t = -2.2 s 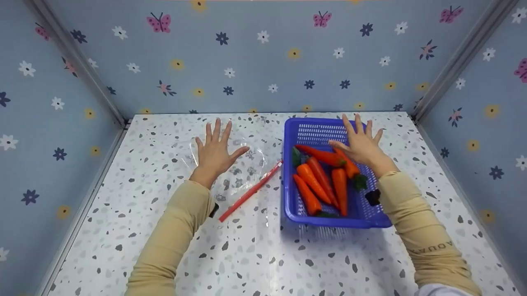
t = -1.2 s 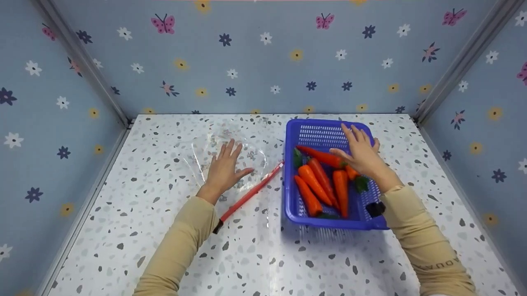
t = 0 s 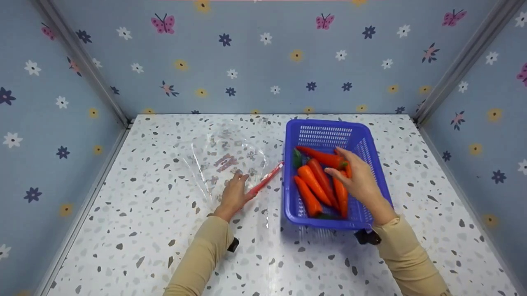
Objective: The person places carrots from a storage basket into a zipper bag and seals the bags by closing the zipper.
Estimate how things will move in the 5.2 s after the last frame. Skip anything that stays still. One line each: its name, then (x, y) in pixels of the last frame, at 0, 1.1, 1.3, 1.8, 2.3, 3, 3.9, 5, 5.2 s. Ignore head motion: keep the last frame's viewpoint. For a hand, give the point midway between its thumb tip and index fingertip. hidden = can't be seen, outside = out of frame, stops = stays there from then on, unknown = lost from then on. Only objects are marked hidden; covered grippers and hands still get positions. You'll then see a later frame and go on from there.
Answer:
clear zipper bag with red seal: (231, 167) (233, 166) (232, 164) (234, 161) (247, 166) (258, 174) (264, 170) stops
left hand: (246, 181) (241, 182) (242, 178) (248, 173) (260, 173) (271, 181) (260, 172) stops
right hand: (325, 155) (312, 172) (310, 173) (303, 175) (293, 170) (285, 173) (287, 179) (307, 189) (309, 191)

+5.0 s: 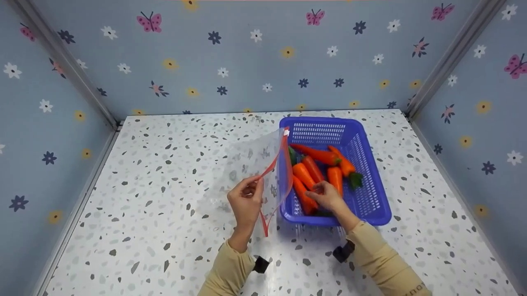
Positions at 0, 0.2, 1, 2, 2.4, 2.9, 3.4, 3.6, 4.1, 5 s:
clear zipper bag with red seal: (255, 169) (256, 168) (256, 167) (253, 163) (252, 162) (253, 161) (253, 158) (254, 158) (254, 162) (259, 156)
orange carrot with broad green leaves: (304, 196) (304, 196) (303, 195) (307, 180) (311, 179) (304, 175) (284, 164) (282, 161) (278, 158) (273, 167)
left hand: (256, 175) (257, 175) (256, 174) (254, 167) (254, 164) (256, 161) (258, 160) (261, 159) (263, 155) (251, 146)
right hand: (303, 187) (304, 189) (300, 198) (311, 180) (316, 182) (308, 177) (288, 163) (286, 158) (286, 152) (299, 145)

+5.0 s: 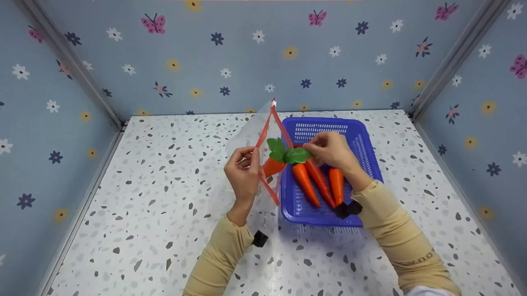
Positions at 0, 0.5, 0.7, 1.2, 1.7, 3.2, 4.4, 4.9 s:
orange carrot with broad green leaves: (273, 166) (272, 167) (271, 174) (231, 206) (230, 205) (225, 207) stops
long red-orange carrot with short stem: (307, 153) (307, 153) (307, 153) (307, 153) (307, 153) (312, 154) (316, 149) (310, 142)
right hand: (300, 145) (294, 145) (291, 142) (293, 133) (299, 129) (319, 153) (325, 145) (325, 138)

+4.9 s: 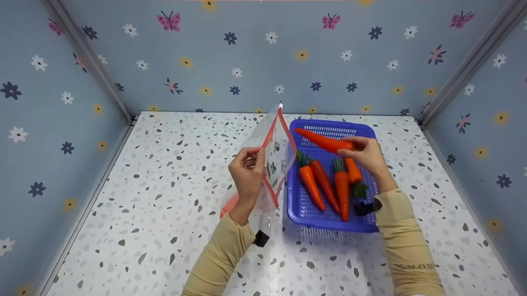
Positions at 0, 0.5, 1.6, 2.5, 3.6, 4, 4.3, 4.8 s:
long red-orange carrot with short stem: (325, 142) (329, 137) (315, 154) (299, 162) (270, 183) stops
right hand: (334, 141) (343, 139) (327, 155) (307, 157) (306, 131) (308, 130) (310, 135) (313, 146)

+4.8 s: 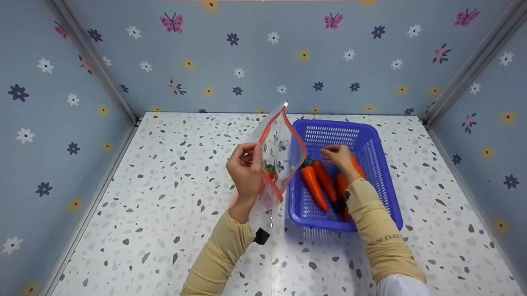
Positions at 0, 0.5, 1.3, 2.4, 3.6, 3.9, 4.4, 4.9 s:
long red-orange carrot with short stem: (326, 182) (326, 182) (322, 187) (325, 169) (319, 156) (311, 152) (298, 154) (298, 163)
right hand: (316, 146) (318, 157) (312, 173) (320, 153) (309, 139) (302, 136) (286, 145) (284, 156)

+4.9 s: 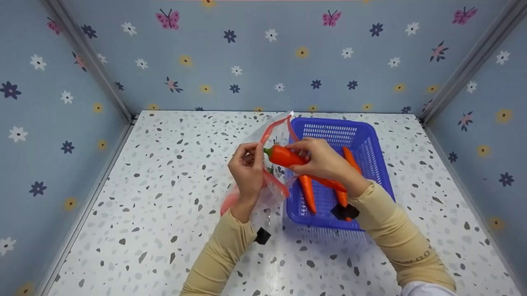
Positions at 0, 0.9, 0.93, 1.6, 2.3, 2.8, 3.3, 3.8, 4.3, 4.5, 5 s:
long red-orange carrot with short stem: (298, 163) (274, 185) (274, 185) (270, 186) stops
orange carrot with thin green top: (307, 191) (307, 191) (307, 191) (307, 191) (307, 191) (307, 191) (307, 191) (307, 190) (307, 188) (307, 184) (314, 173)
right hand: (282, 154) (284, 144) (285, 143) (301, 130) (303, 151) (301, 166) (303, 181) (301, 186) (301, 185) (301, 182) (309, 172)

